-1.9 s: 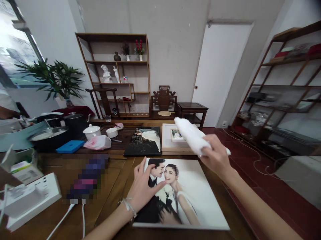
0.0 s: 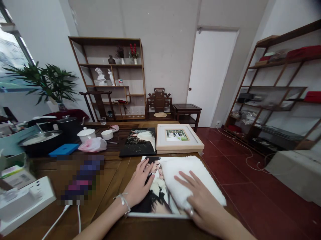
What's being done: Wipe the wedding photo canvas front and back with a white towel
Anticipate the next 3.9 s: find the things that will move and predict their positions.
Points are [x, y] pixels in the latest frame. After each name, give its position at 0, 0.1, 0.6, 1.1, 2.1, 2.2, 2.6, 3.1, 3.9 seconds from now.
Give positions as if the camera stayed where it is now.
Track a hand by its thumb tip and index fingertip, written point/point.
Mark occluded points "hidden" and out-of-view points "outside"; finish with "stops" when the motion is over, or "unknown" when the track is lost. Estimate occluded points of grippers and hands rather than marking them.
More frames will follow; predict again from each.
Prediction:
white towel: [190, 181] [188, 196] [187, 167] [191, 203] [185, 198] [183, 189] [185, 172] [184, 190] [188, 208]
right hand: [191, 208]/[184, 208] [191, 223]/[174, 211] [180, 177]/[179, 179] [187, 225]/[171, 211] [184, 223]/[168, 213] [183, 215]/[177, 215] [178, 185]/[179, 188] [185, 221]/[178, 224] [179, 236]/[167, 221]

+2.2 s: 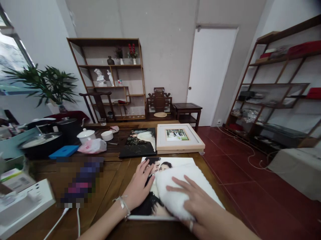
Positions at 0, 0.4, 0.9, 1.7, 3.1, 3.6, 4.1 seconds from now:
white towel: [184, 190] [186, 172] [185, 192] [189, 210] [180, 173] [178, 187] [176, 181]
right hand: [184, 217]/[178, 217] [178, 186]/[180, 189] [186, 224]/[179, 226] [181, 239]/[168, 223] [167, 185]/[165, 185] [169, 210]/[167, 209] [164, 201]/[161, 200]

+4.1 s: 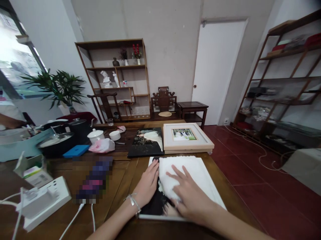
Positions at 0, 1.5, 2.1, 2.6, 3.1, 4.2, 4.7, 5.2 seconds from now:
white towel: [185, 181] [206, 182] [163, 162] [195, 167] [197, 200] [195, 178] [195, 187] [192, 169]
left hand: [158, 172]/[161, 164] [163, 178]/[167, 170] [162, 178]/[168, 174] [163, 179]/[168, 176] [162, 177]/[165, 167] unknown
right hand: [175, 200]/[171, 199] [200, 188]/[208, 197] [150, 159]/[156, 165] [186, 164]/[192, 174] [197, 230]/[185, 217] [191, 186]/[196, 191] [192, 209]/[188, 211] [182, 179]/[187, 183]

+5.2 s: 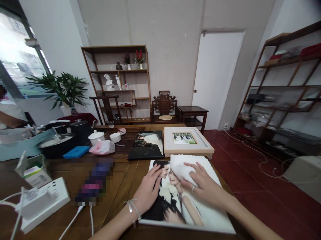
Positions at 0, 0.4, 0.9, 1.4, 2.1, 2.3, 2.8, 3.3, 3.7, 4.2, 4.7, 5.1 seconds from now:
white towel: [193, 173] [193, 204] [190, 173] [190, 209] [183, 174] [185, 196] [195, 177] [193, 207] [193, 182] [193, 192] [189, 185] [190, 182]
right hand: [183, 183]/[188, 187] [188, 234]/[180, 232] [182, 183]/[182, 187] outside/[172, 239] [171, 186]/[171, 188] [171, 226]/[169, 219] [190, 187]/[195, 193] [194, 236]/[176, 221] [191, 195]/[191, 198] [183, 213]/[183, 214] [181, 196]/[184, 200] [176, 189]/[177, 193]

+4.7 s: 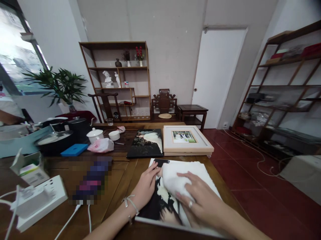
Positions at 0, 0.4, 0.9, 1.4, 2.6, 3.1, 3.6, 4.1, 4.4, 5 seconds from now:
white wedding portrait canvas: [179, 191] [179, 191] [179, 191] [179, 191] [179, 191] [179, 191] [179, 191] [179, 191] [178, 188] [178, 184]
white towel: [189, 184] [189, 181] [187, 198] [189, 179] [187, 206] [181, 170] [185, 206] [198, 170] [196, 195] [197, 173]
left hand: [154, 175]/[161, 169] [155, 175]/[162, 170] [155, 175]/[163, 170] [155, 175]/[161, 169] [155, 175]/[160, 168] [156, 171]/[160, 161] [162, 176]/[162, 162] [160, 180]/[167, 169] [161, 179]/[167, 169] [160, 177]/[163, 170]
right hand: [180, 195]/[183, 199] [175, 188]/[176, 191] [178, 225]/[177, 221] [177, 187]/[177, 189] [182, 236]/outside [173, 183]/[167, 180] [193, 235]/outside [198, 178]/[197, 179] [200, 221]/[186, 216] [196, 184]/[193, 184]

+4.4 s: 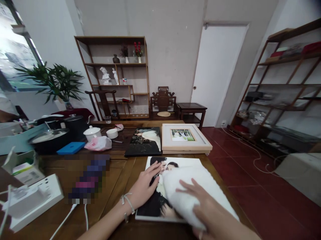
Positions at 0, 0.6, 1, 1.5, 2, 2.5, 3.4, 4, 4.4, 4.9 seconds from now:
white towel: [194, 193] [195, 171] [202, 181] [198, 173] [199, 194] [194, 171] [193, 170] [194, 211] [194, 174] [193, 208]
left hand: [159, 177]/[165, 168] [158, 175]/[161, 168] [162, 182]/[163, 166] [163, 183]/[166, 168] [161, 178]/[164, 166] stops
right hand: [197, 219]/[184, 214] [193, 182]/[191, 182] [199, 197]/[195, 195] [204, 190]/[199, 186] [192, 224]/[198, 228] [191, 178]/[191, 178] [188, 173]/[190, 177] outside/[177, 225] [187, 174]/[191, 180] [185, 238]/[172, 217]

